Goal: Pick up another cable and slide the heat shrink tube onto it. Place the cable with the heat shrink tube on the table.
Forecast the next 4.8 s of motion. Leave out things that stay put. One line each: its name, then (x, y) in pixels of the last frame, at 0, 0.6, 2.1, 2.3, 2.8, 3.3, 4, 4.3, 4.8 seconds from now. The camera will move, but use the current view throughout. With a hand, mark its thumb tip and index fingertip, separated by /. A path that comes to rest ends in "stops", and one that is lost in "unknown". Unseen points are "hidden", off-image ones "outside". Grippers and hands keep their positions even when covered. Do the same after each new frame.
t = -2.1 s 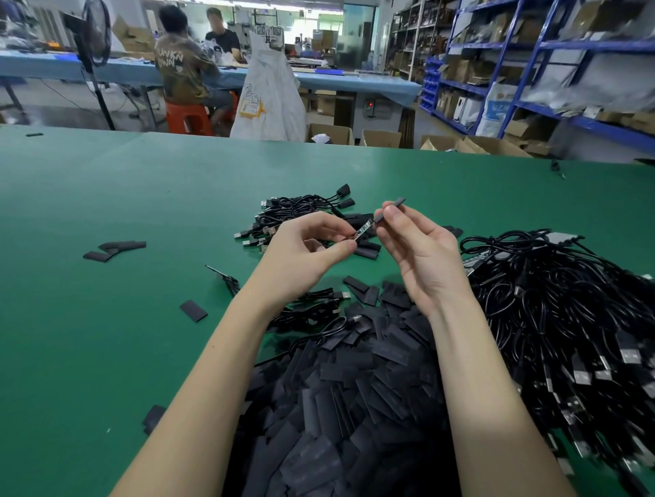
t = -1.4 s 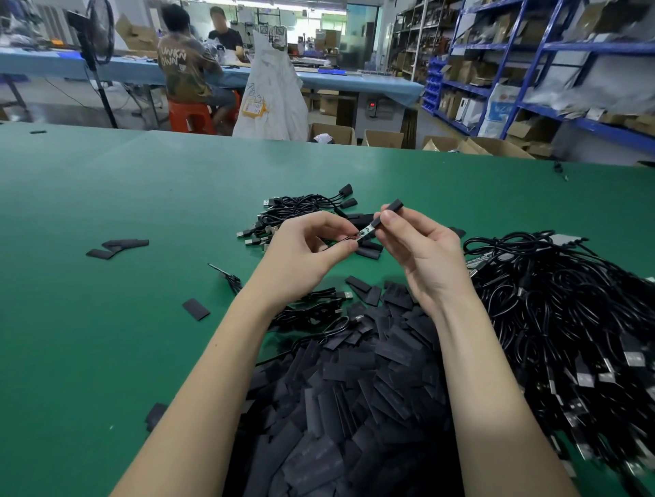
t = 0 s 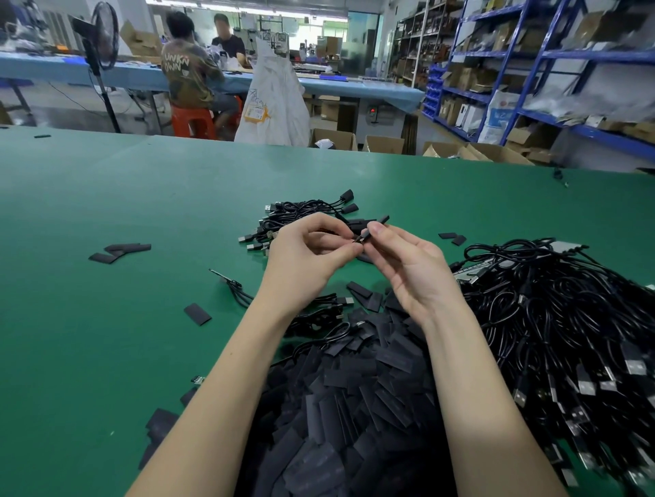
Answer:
black USB cable with circuit board: (357, 238) (358, 239) (349, 248) (349, 248) (330, 211) (331, 214) hidden hidden hidden
black heat shrink tube: (376, 225) (373, 225) (375, 225) (379, 224) (373, 200) hidden hidden hidden hidden
black USB cable with circuit board: (320, 304) (320, 304) (320, 304) (320, 304) (320, 304) (320, 304) (320, 304) (287, 302) (327, 282)
black USB cable with circuit board: (313, 317) (313, 317) (313, 317) (313, 317) (313, 317) (313, 317) (313, 317) (279, 313) (322, 280)
black USB cable with circuit board: (304, 327) (304, 327) (304, 327) (304, 327) (304, 327) (304, 327) (304, 327) (275, 326) (320, 277)
left hand: (359, 250)/(352, 242) (360, 251)/(354, 246) (356, 255)/(351, 253) (349, 255)/(348, 256) (319, 214)/(324, 216) (338, 208)/(328, 187) (324, 246)/(322, 255) (281, 212)/(290, 235) (273, 206)/(271, 224)
right hand: (371, 229)/(369, 228) (369, 227)/(365, 226) (369, 226)/(379, 208) (372, 226)/(382, 208) (392, 234)/(380, 240) (372, 254)/(364, 260) (352, 256)/(350, 256) (268, 318)/(283, 284) (324, 254)/(320, 257)

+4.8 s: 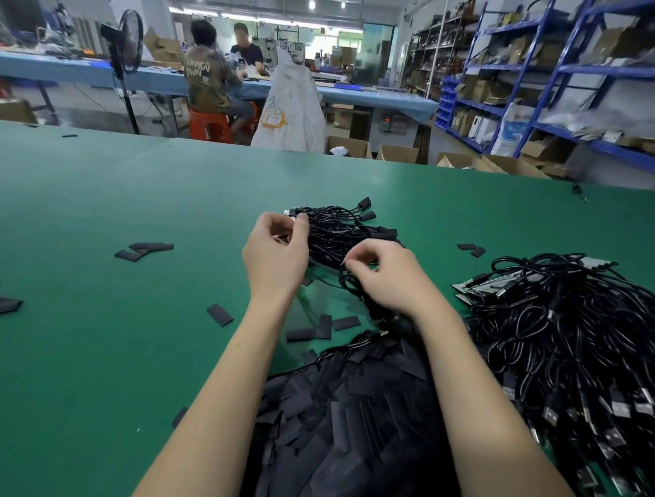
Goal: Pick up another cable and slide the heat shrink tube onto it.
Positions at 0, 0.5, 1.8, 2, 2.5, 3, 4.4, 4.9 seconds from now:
black USB cable with circuit board: (360, 288) (384, 284) (422, 290) (419, 297) (425, 293) (429, 295) (351, 304) (353, 298)
black USB cable with circuit board: (354, 286) (375, 294) (409, 297) (408, 298) (375, 302) (319, 320) (346, 321) (346, 321)
black USB cable with circuit board: (349, 283) (361, 297) (395, 299) (391, 299) (352, 298) (304, 320) (335, 327) (335, 327)
left hand: (300, 211)/(298, 228) (338, 220)/(342, 223) (372, 220)/(376, 219) (369, 225)/(376, 225) (320, 234)/(319, 237) (275, 235)/(289, 228) (317, 217)/(320, 214) (313, 212)/(308, 216)
right hand: (348, 260)/(344, 263) (377, 262)/(370, 261) (379, 217)/(377, 220) (375, 222)/(373, 221) (403, 204)/(402, 212) (411, 202)/(407, 209) (376, 324)/(375, 322) (374, 358)/(362, 345)

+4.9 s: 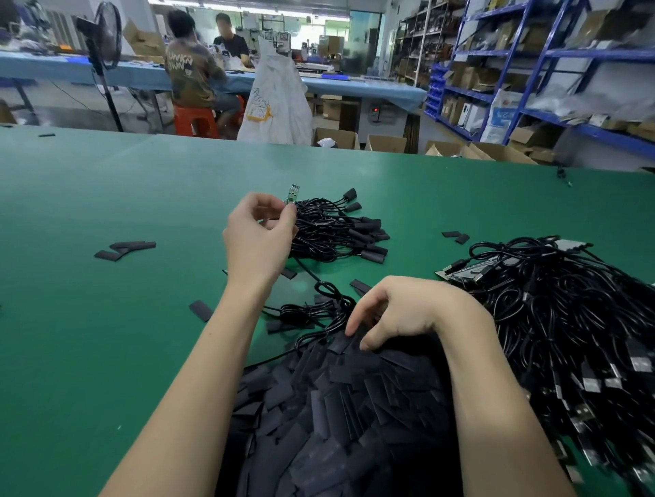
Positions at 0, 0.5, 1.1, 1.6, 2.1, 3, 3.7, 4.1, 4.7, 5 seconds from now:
black USB cable with circuit board: (325, 289) (331, 300) (342, 301) (342, 300) (342, 298) (341, 300) (347, 302) stops
black heat shrink tube: hidden (367, 284) (377, 223) (373, 222) (376, 216) (405, 208) (409, 204) (394, 210) (389, 212) (383, 213)
left hand: (290, 204)/(285, 209) (326, 221)/(324, 216) (359, 233)/(359, 227) (356, 228)/(356, 221) (354, 225)/(354, 218) (363, 234)/(362, 227) (371, 235)/(372, 230) (371, 231)/(374, 225) (368, 236)/(362, 226) (366, 235)/(364, 228)
right hand: (355, 347)/(343, 335) (364, 293)/(370, 288) (367, 230)/(379, 230) (372, 228)/(383, 219) (371, 228)/(380, 220) (400, 214)/(402, 206) (401, 210)/(406, 201) (389, 214)/(389, 208) (384, 214)/(385, 211) (379, 217)/(380, 213)

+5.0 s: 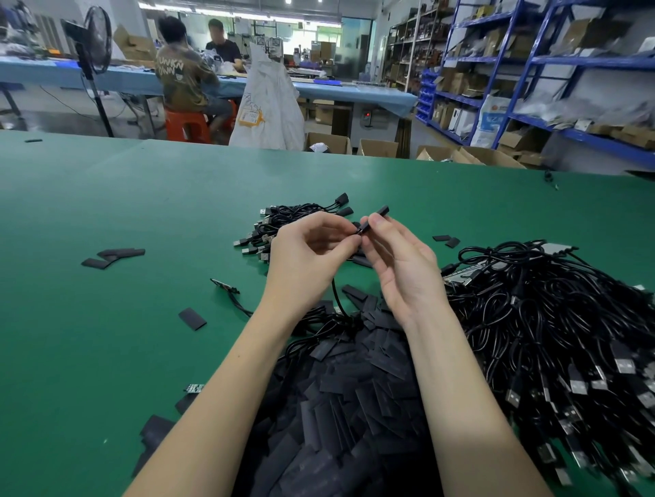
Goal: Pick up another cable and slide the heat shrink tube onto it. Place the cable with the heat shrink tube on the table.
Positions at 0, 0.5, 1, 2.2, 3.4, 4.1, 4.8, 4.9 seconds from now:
black USB cable with circuit board: (339, 305) (340, 304) (337, 304) (317, 234) hidden hidden hidden hidden
black USB cable with circuit board: (314, 319) (314, 319) (314, 319) (314, 319) (289, 318) (354, 274) (375, 297) (378, 299)
black USB cable with circuit board: (305, 327) (305, 327) (305, 327) (305, 327) (276, 323) (337, 282) (322, 293) (325, 294)
left hand: (356, 241)/(354, 234) (355, 238)/(355, 234) (351, 237)/(352, 234) (321, 201)/(323, 202) (292, 238)/(296, 241) (293, 223)/(291, 237) (338, 227)/(340, 215) (346, 231)/(347, 221)
right hand: (369, 222)/(370, 219) (367, 218)/(379, 199) (362, 221)/(371, 203) (397, 231)/(383, 235) (286, 320)/(288, 311) (352, 260)/(352, 256) (360, 231)/(355, 219) (361, 221)/(360, 216)

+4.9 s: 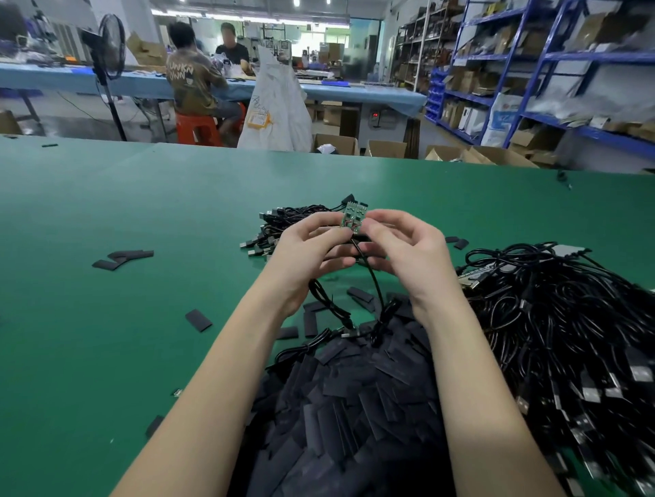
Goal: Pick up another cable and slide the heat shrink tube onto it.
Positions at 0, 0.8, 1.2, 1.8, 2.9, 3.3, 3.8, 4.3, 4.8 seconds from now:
black USB cable with circuit board: (381, 302) (351, 297) (328, 298) (325, 300) (368, 297) (370, 299) (390, 299) (358, 298) (317, 294)
black USB cable with circuit board: (323, 298) (340, 299) (323, 308) (314, 311) (334, 313) (333, 314) (295, 342) (301, 339) (301, 339)
left hand: (350, 233)/(351, 222) (334, 220)/(337, 216) (337, 214)/(341, 212) (350, 219)/(350, 216) (351, 215)/(353, 217) (349, 213)/(352, 209) (293, 272)/(301, 271) (355, 222)/(355, 226) (339, 216)/(345, 209)
right hand: (365, 223)/(364, 217) (347, 237)/(350, 225) (339, 232)/(358, 217) (343, 232)/(357, 218) (354, 217)/(358, 215) (359, 220)/(356, 218) (389, 202)/(392, 202) (377, 213)/(385, 210) (366, 274)/(364, 272)

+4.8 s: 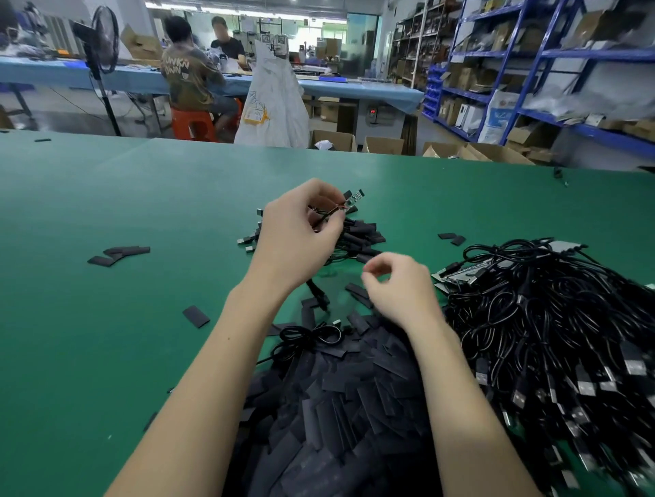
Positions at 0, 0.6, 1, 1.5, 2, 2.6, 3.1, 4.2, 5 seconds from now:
black USB cable with circuit board: (315, 290) (302, 293) (302, 294) (302, 295) (302, 294) (303, 296) (303, 296) (303, 294) (306, 303)
black heat shrink tube: hidden (361, 285) (365, 258) (372, 251) (374, 256) (381, 248) hidden hidden hidden
black heat shrink tube: hidden hidden hidden hidden hidden hidden hidden (376, 225) (409, 209)
left hand: (338, 212)/(343, 205) (329, 216)/(335, 210) (331, 219)/(337, 214) (334, 222)/(341, 216) (334, 222)/(341, 217) (337, 224)/(345, 217) (336, 224)/(342, 218) (342, 223)/(349, 218) (362, 233)/(368, 230)
right hand: (364, 270)/(362, 268) (359, 290)/(357, 278) (361, 271)/(363, 260) (363, 265)/(369, 257) (363, 266)/(363, 262) (368, 256)/(364, 248) (350, 304)/(360, 300) (366, 241)/(370, 227) (402, 214)/(402, 204)

